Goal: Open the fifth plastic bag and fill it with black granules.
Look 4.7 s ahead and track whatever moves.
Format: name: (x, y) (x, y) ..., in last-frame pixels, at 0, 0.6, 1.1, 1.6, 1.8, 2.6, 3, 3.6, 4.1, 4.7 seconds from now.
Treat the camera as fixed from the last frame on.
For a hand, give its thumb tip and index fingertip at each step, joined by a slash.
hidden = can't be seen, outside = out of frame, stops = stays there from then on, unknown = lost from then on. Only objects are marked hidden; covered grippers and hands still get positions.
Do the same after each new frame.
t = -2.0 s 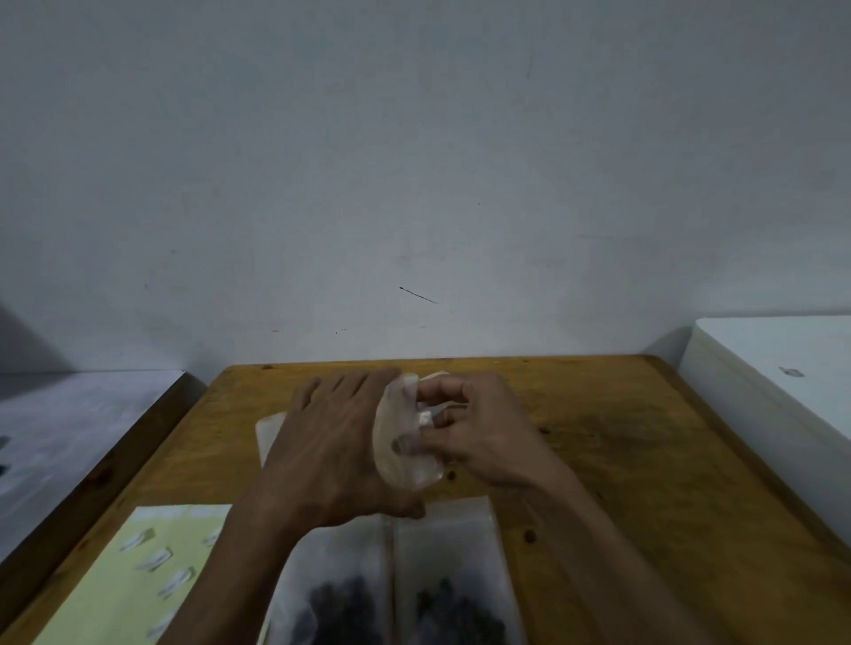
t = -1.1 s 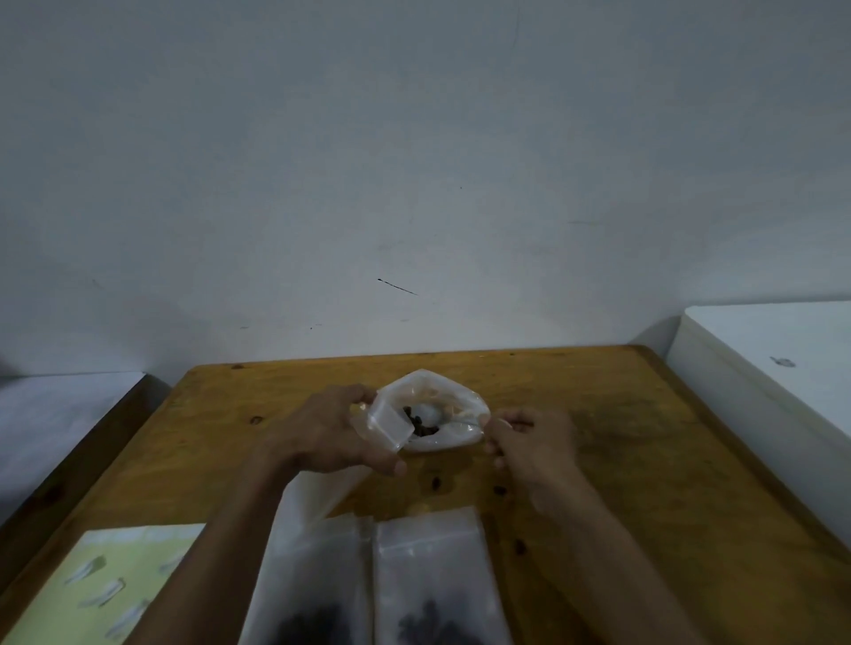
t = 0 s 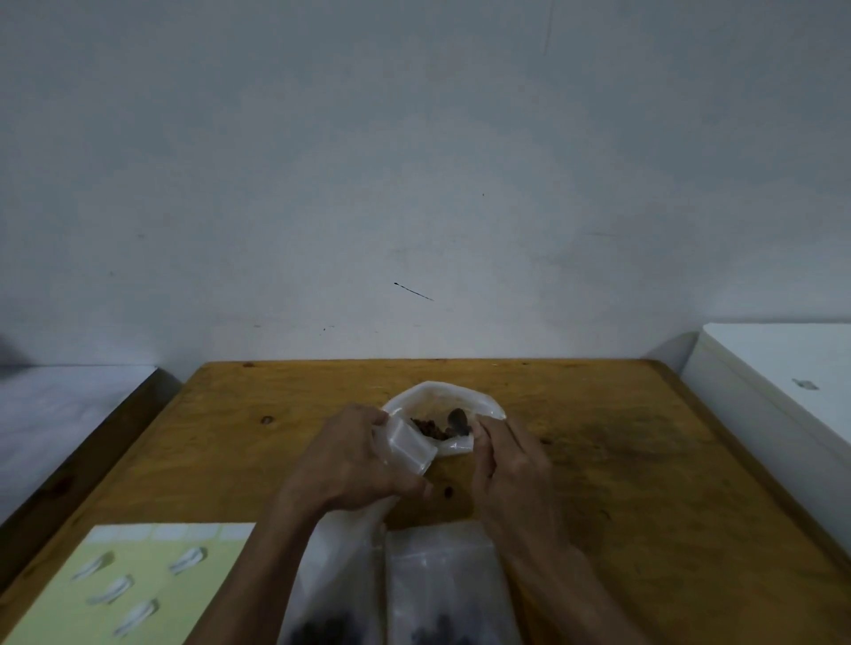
metal spoon: (465, 424) (473, 435) (494, 407) (486, 420) (481, 434) (472, 444) (490, 439) (478, 425) (458, 426) (469, 436)
translucent zip bag of black granules: (366, 499) (366, 502) (367, 507) (367, 504) (372, 504) (356, 511) (359, 509) (356, 511) (359, 509) (354, 514)
right hand: (480, 425)/(470, 418) (503, 422)/(486, 422) (541, 391)/(525, 395) (508, 417)/(497, 413) (508, 433)/(495, 433) (508, 439)/(494, 437) (531, 433)/(515, 433) (519, 411)/(502, 413) (484, 423)/(473, 418) (506, 434)/(491, 429)

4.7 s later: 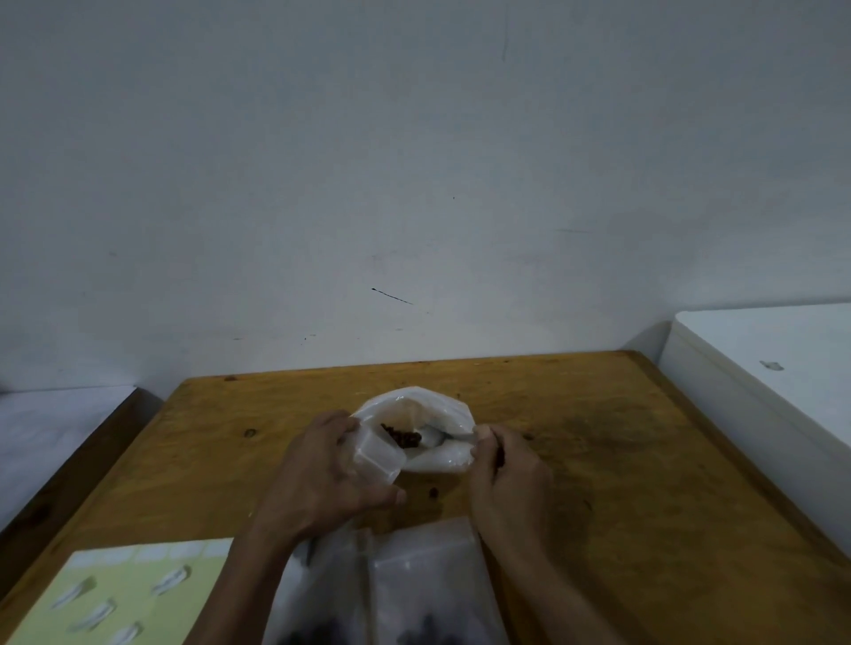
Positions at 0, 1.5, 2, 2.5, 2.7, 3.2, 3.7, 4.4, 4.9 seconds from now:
metal spoon: (449, 436) (456, 449) (455, 452) (457, 450) (460, 445) (459, 438) (477, 415) (458, 409) (485, 396)
translucent zip bag of black granules: (338, 521) (333, 510) (333, 509) (332, 510) (334, 510) (336, 514) (340, 515) (359, 496) (368, 489)
left hand: (408, 503)/(364, 417) (400, 492)/(373, 429) (396, 489)/(374, 427) (396, 489)/(371, 429) (395, 494)/(368, 428) (398, 498)/(365, 436) (406, 505)/(360, 422) (421, 478)/(380, 419) (428, 466)/(372, 398)
right hand: (485, 432)/(471, 428) (487, 443)/(477, 441) (484, 447)/(476, 443) (486, 441)/(476, 438) (490, 436)/(480, 432) (492, 428)/(481, 427) (521, 404)/(506, 407) (492, 387)/(476, 396) (532, 388)/(518, 388)

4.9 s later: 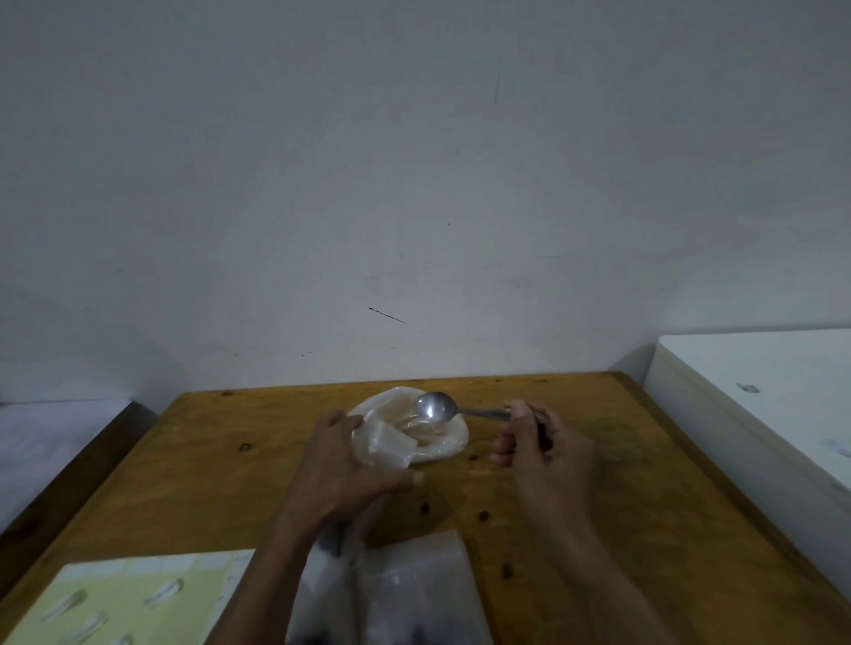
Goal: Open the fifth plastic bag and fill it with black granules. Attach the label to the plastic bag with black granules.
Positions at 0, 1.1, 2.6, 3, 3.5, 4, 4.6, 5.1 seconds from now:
metal spoon: (476, 412) (538, 433) (540, 420) stops
translucent zip bag of black granules: (362, 503) (323, 440) outside outside outside outside outside outside
small white label: (62, 606) (62, 606) (62, 606) (61, 607) (60, 607) (59, 607) outside (22, 586)
left hand: (420, 479)/(368, 414) (376, 426)/(299, 361) (288, 555)/(306, 544) outside outside outside outside outside/(7, 593)
right hand: (520, 405)/(507, 404) (548, 466)/(553, 463) (317, 555)/(333, 499) (160, 633)/(172, 562) outside (48, 597)/(94, 595) outside (2, 587)/(36, 605)

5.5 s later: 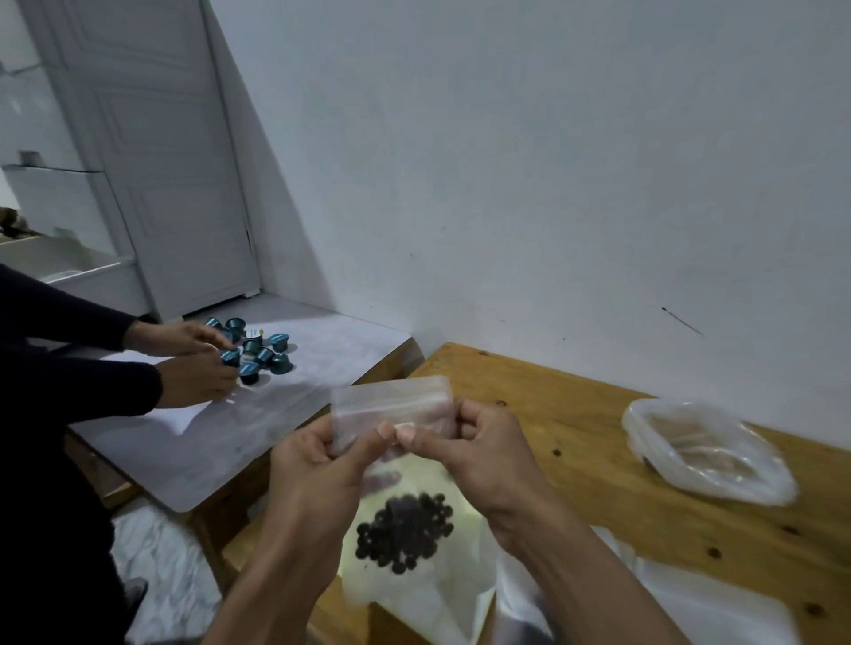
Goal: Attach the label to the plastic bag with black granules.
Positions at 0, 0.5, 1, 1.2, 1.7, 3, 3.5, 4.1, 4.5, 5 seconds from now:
translucent zip bag of black granules: (399, 485) (438, 442) (474, 392) (474, 392) (480, 391) (474, 386) stops
translucent zip bag of black granules: (552, 605) (552, 605) (552, 605) (552, 605) (552, 605) (479, 518) (311, 510) (310, 498) (381, 486) (411, 479)
small white label: (404, 430) (441, 396) (481, 362) (481, 372) stops
small white label: (393, 485) (393, 485) (393, 485) (393, 485) (393, 485) hidden (392, 482) (383, 444) (374, 432) (400, 428)
left hand: (393, 429)/(391, 409) (434, 406)/(424, 394) (471, 384)/(449, 355) (469, 381)/(451, 358) (482, 383)/(457, 368) (446, 431)/(464, 449) (272, 441)/(289, 452) (282, 428)/(297, 442) (359, 407)/(385, 428) (392, 421)/(400, 410)
right hand: (392, 436)/(414, 412) (458, 421)/(463, 398) (491, 373)/(513, 361) (491, 384)/(518, 360) (494, 390)/(509, 374) (490, 425)/(498, 406) (395, 460)/(423, 476) (393, 436)/(415, 460) (377, 417)/(395, 437) (402, 415)/(454, 384)

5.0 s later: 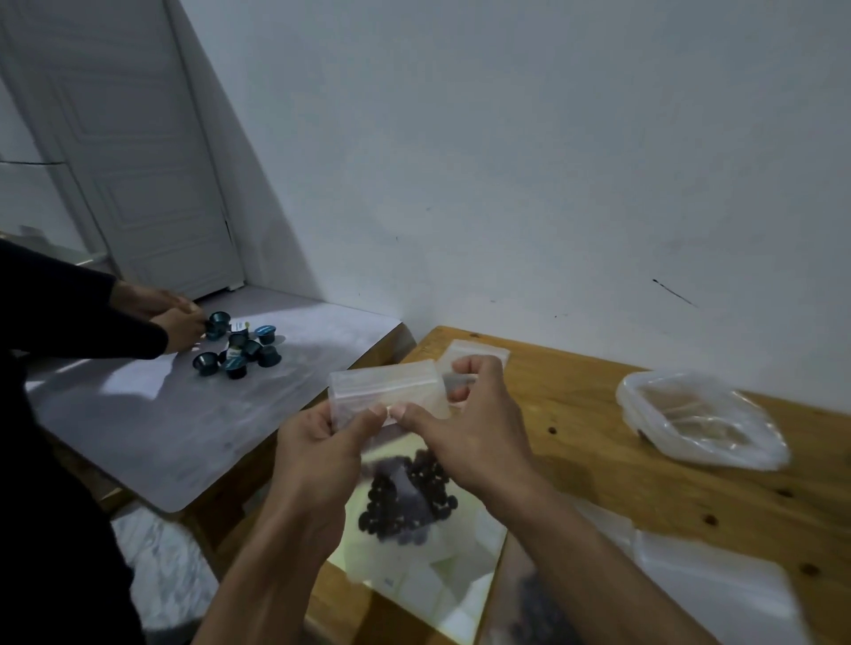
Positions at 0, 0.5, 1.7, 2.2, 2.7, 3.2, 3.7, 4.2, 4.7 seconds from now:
translucent zip bag of black granules: (402, 468) (461, 414) (538, 394) (547, 396) stops
translucent zip bag of black granules: (545, 596) (545, 596) (545, 596) (545, 596) (550, 566) (527, 497) (445, 488) (387, 477) (316, 480)
small white label: (391, 415) (458, 371) (544, 373) stops
left hand: (382, 408)/(390, 397) (460, 383)/(446, 366) (540, 371)/(516, 349) (548, 475)/(529, 442) (548, 451)/(545, 469) (518, 420)/(527, 429) (427, 412)/(438, 421) (346, 401)/(365, 415) (262, 403)/(283, 416)
right hand: (392, 401)/(445, 367) (467, 379)/(484, 361) (542, 393)/(573, 366) (556, 506)/(559, 469) (561, 460)/(567, 450) (549, 418)/(561, 388) (462, 414)/(472, 386) (427, 396)/(435, 388) (432, 465)/(456, 460)

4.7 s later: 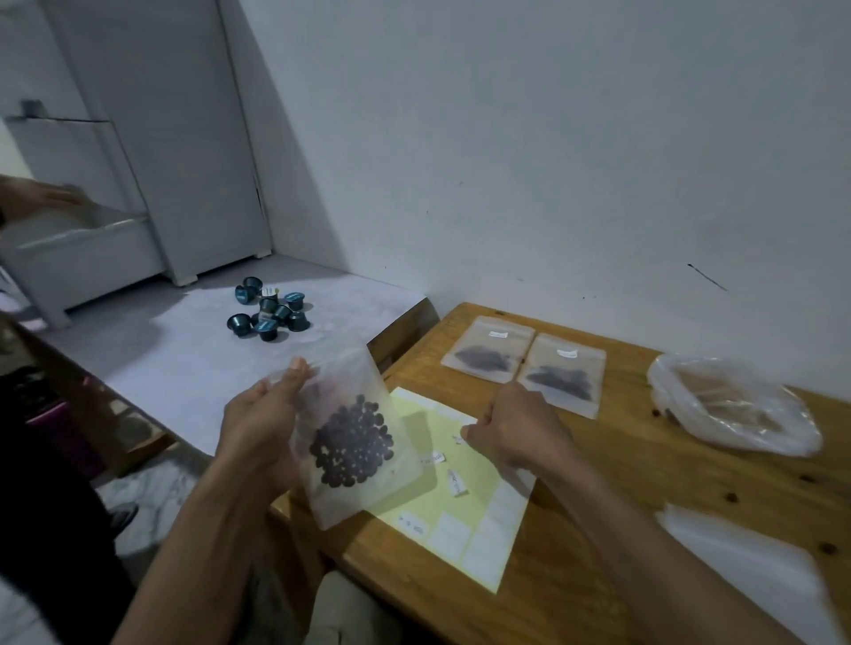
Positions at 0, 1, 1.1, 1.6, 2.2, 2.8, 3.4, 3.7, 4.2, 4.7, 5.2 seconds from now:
translucent zip bag of black granules: (348, 435) (434, 421) (436, 416) (510, 369) (560, 371) stops
translucent zip bag of black granules: (751, 585) (751, 585) (751, 585) (751, 585) (751, 585) (751, 585) outside outside (392, 428) (345, 427) (422, 424)
small white label: (464, 436) (431, 369) (434, 365) (516, 324) (569, 351) stops
small white label: (433, 459) (433, 459) (433, 459) (433, 459) (433, 459) (433, 459) (433, 459) (433, 459) (430, 458) (427, 457) (412, 371)
left hand: (304, 358)/(322, 372) (432, 364)/(435, 353) (432, 361)/(433, 346) (515, 322)/(501, 315) (571, 352)/(547, 314) (663, 447)/(623, 440) (724, 547)/(691, 515) (708, 456)/(711, 472) (352, 350)/(370, 357) (302, 355)/(327, 367) (386, 348)/(406, 361)
right hand: (459, 429)/(483, 426) (432, 354)/(453, 349) (435, 350)/(478, 321) (530, 334)/(554, 311) (582, 366)/(606, 336) (710, 452)/(716, 417) (761, 537)/(785, 487) (759, 458)/(781, 410) (474, 411)/(486, 434) (423, 452)/(444, 444) (420, 354)/(428, 373)

